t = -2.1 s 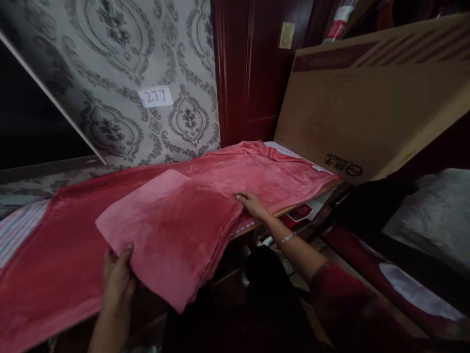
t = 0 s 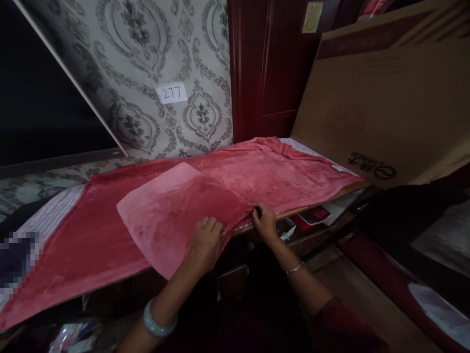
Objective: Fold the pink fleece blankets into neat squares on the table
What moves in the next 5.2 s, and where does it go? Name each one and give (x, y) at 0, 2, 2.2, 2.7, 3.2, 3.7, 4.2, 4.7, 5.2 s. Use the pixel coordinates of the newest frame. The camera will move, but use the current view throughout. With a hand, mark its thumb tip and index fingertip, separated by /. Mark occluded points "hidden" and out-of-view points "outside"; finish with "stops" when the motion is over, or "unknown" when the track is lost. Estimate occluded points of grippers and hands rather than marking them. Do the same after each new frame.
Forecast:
folded pink fleece blanket: (184, 216) (182, 231) (178, 239) (171, 216) outside hidden outside outside outside
left hand: (225, 229)/(221, 237) (133, 236)/(135, 228) (131, 244)/(134, 236) unknown
right hand: (254, 209)/(249, 209) (204, 188)/(206, 191) (205, 197)/(205, 201) (203, 198)/(203, 173) unknown

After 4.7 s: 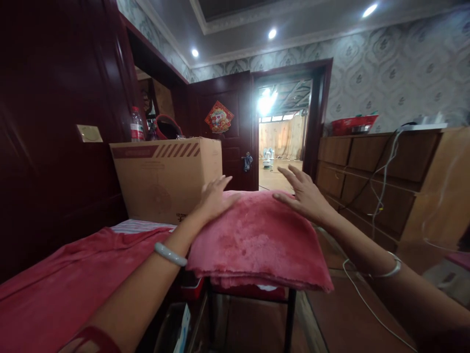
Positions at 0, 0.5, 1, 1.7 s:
left hand: (239, 197)/(232, 182) (255, 222)/(245, 201) (209, 251)/(210, 224) unknown
right hand: (272, 197)/(277, 173) (258, 221)/(257, 199) (258, 221)/(256, 199) (203, 349)/(182, 304)

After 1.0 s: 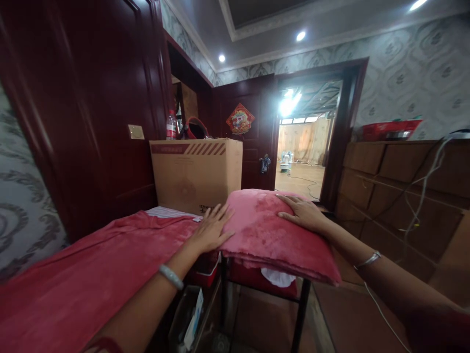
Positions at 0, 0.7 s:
left hand: (233, 233)/(235, 212) outside
right hand: (278, 213)/(277, 195) (230, 301)/(214, 267)

